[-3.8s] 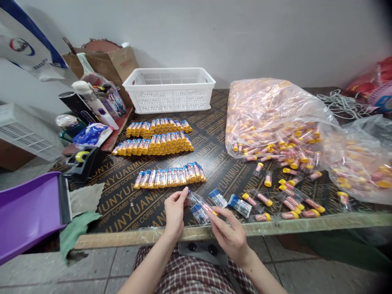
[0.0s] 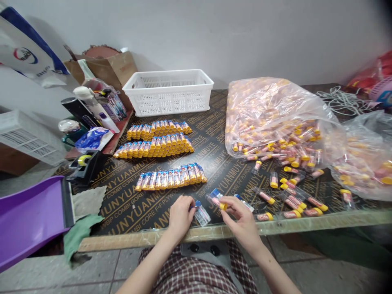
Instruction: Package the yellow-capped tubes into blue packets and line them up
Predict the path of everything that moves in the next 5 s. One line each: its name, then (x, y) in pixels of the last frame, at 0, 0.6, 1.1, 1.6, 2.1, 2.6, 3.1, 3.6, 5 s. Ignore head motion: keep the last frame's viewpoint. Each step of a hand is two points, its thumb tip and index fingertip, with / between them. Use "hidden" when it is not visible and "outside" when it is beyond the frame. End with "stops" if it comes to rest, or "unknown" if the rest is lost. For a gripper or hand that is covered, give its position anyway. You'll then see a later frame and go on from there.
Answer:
yellow-capped pink tube: (218, 203) (216, 203) (204, 214) (203, 214) (213, 223) (214, 223) (168, 175) hidden hidden
blue and clear packet: (200, 212) (194, 195) (192, 202) (193, 201) (209, 214) (210, 214) (167, 172) hidden hidden
yellow-capped pink tube: (266, 198) (266, 198) (266, 198) (266, 198) (266, 198) (266, 198) (266, 198) hidden (221, 203)
blue and clear packet: hidden hidden hidden hidden hidden hidden (200, 213) (200, 213) (198, 195)
left hand: (194, 207)/(195, 208) (189, 190)/(188, 195) (192, 194)/(191, 197) (199, 201)/(195, 197) (213, 214)/(212, 213) (215, 217)/(212, 216) (181, 173)/(173, 169) (194, 197)/(189, 198) (194, 190)/(195, 195)
right hand: (223, 209)/(218, 203) (223, 215)/(219, 202) (216, 224)/(207, 214) (216, 226)/(206, 214) (219, 234)/(212, 199) (219, 234)/(214, 198) (217, 222)/(220, 192) (244, 195)/(244, 184) (229, 213)/(224, 202)

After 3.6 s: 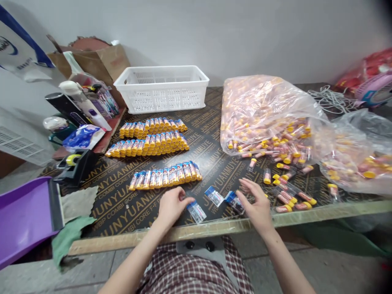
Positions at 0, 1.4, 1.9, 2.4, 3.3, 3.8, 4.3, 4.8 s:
yellow-capped pink tube: hidden (216, 200) (204, 206) (206, 213) (213, 221) (158, 179) hidden hidden
blue and clear packet: (196, 212) (193, 193) (194, 197) (200, 203) (209, 212) (158, 175) hidden hidden
left hand: (189, 195)/(184, 196) (189, 188)/(190, 193) (197, 194)/(194, 193) (209, 212)/(206, 203) (212, 211)/(213, 213) (177, 176)/(170, 175) (180, 184)/(175, 188) (185, 201)/(183, 203)
right hand: (239, 192)/(239, 181) (224, 209)/(219, 199) (216, 215)/(207, 204) (216, 218)/(217, 192) (217, 232)/(214, 195) (221, 217)/(229, 186) (242, 169)/(249, 160) (245, 168)/(246, 163)

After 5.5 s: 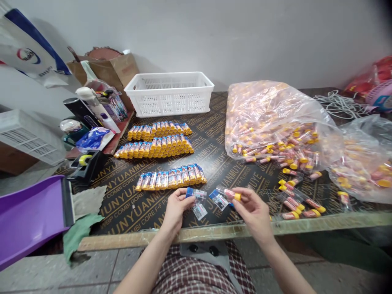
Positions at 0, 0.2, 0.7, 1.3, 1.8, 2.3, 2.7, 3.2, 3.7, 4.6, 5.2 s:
yellow-capped pink tube: (232, 195) (222, 202) (212, 207) (213, 219) (216, 225) (160, 181) hidden hidden hidden hidden hidden
blue and clear packet: (196, 194) (195, 194) (197, 197) (209, 209) (212, 215) (159, 178) hidden hidden hidden hidden hidden
yellow-capped pink tube: (256, 197) (256, 197) (256, 197) (256, 197) (256, 197) (256, 197) (257, 194) (259, 192) (229, 203) (206, 221) (210, 232)
blue and clear packet: hidden hidden hidden hidden hidden (197, 208) (197, 208) (197, 206) (199, 202) (198, 209) (208, 221)
left hand: (197, 196)/(191, 193) (195, 192)/(193, 192) (192, 190)/(193, 195) (213, 208)/(214, 210) (216, 214)/(217, 216) (175, 177)/(170, 182) (178, 177)/(173, 182) (191, 201)/(189, 204) (199, 199)/(195, 198) (201, 205)/(200, 200) (213, 219)/(212, 216)
right hand: (234, 199)/(234, 191) (227, 211)/(226, 201) (219, 217)/(216, 208) (218, 225)/(219, 196) (220, 235)/(218, 200) (227, 219)/(234, 190) (240, 205)/(246, 185) (256, 191)/(255, 184) (231, 209)/(228, 202) (216, 226)/(210, 206) (217, 240)/(213, 204)

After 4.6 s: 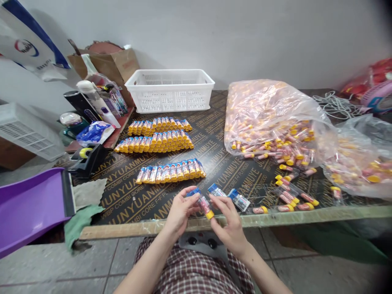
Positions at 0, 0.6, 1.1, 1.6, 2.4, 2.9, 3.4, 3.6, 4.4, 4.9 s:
yellow-capped pink tube: (206, 208) (210, 218) (194, 200) (156, 168) hidden hidden hidden hidden hidden hidden
blue and clear packet: (198, 198) (207, 209) (192, 192) (156, 165) hidden hidden hidden hidden hidden hidden
yellow-capped pink tube: (260, 210) (260, 210) (260, 210) (260, 210) (266, 205) (226, 190) (226, 191) (221, 194) (208, 201) (212, 213)
blue and clear packet: hidden hidden hidden (195, 197) (192, 192) (204, 197) (201, 188) (197, 185) (201, 191) (210, 202)
left hand: (201, 195)/(200, 191) (212, 208)/(211, 206) (195, 189)/(191, 190) (169, 164)/(161, 166) (190, 191)/(185, 194) (198, 199)/(202, 197) (199, 188)/(195, 187) (196, 184)/(193, 185) (203, 189)/(202, 185) (214, 204)/(216, 204)
right hand: (215, 216)/(210, 196) (216, 229)/(212, 194) (216, 222)/(222, 188) (232, 207)/(236, 185) (266, 204)/(266, 206) (231, 194)/(230, 188) (231, 199)/(230, 192) (228, 204)/(226, 196) (217, 210)/(211, 198) (218, 224)/(215, 190)

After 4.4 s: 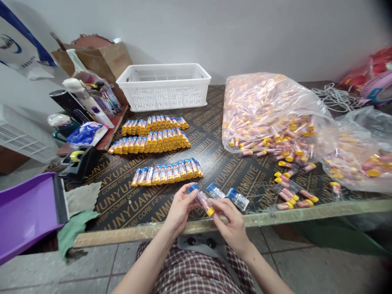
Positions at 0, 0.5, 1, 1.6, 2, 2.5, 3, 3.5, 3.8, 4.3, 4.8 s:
yellow-capped pink tube: (206, 204) (210, 217) (210, 217) (148, 173) hidden hidden hidden hidden hidden hidden hidden
blue and clear packet: (197, 194) (207, 206) (206, 207) (148, 170) hidden hidden hidden hidden hidden hidden hidden
yellow-capped pink tube: (287, 198) (287, 198) (287, 198) (287, 198) (287, 198) (289, 193) (249, 190) (215, 203) (210, 208) (211, 217) (212, 219)
blue and clear packet: hidden hidden hidden (204, 201) (204, 201) (197, 198) (199, 196) (194, 193) (198, 197) (208, 206) (209, 209)
left hand: (200, 191)/(199, 187) (212, 207)/(214, 207) (212, 208)/(214, 208) (154, 167)/(147, 172) (197, 195)/(190, 195) (201, 199)/(195, 192) (198, 190)/(196, 193) (191, 187)/(191, 194) (192, 188)/(193, 194) (210, 202)/(210, 208) (213, 208)/(213, 211)
right hand: (215, 213)/(209, 201) (216, 227)/(212, 193) (214, 226)/(214, 192) (229, 208)/(236, 183) (244, 192)/(247, 178) (284, 194)/(285, 197) (248, 190)/(245, 187) (219, 208)/(214, 199) (214, 213)/(208, 204) (217, 223)/(215, 193) (218, 231)/(214, 195)

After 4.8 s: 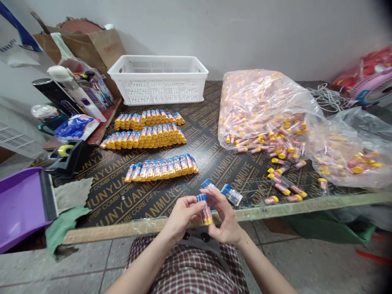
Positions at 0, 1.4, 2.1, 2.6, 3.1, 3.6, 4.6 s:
yellow-capped pink tube: (206, 214) (131, 168) hidden hidden hidden hidden hidden
blue and clear packet: (203, 204) (132, 165) hidden hidden hidden hidden hidden
yellow-capped pink tube: (274, 178) (274, 178) (274, 178) (265, 176) (240, 186) (238, 173) (208, 198)
blue and clear packet: (210, 187) (210, 187) (214, 194) (193, 204) (194, 205) (196, 198) (187, 188)
stack of blue and clear packets: (210, 188) (210, 188) (213, 195) (191, 206) stops
left hand: (207, 203)/(207, 206) (144, 161)/(138, 166) (207, 189)/(205, 190) (189, 199)/(186, 200) (186, 197)/(186, 200) (193, 194)/(184, 194) (182, 182)/(182, 188)
right hand: (212, 225)/(209, 190) (232, 199)/(237, 177) (275, 173)/(283, 166) (259, 175)/(259, 172) (237, 189)/(235, 185) (236, 175)/(234, 173) (210, 206)/(208, 196)

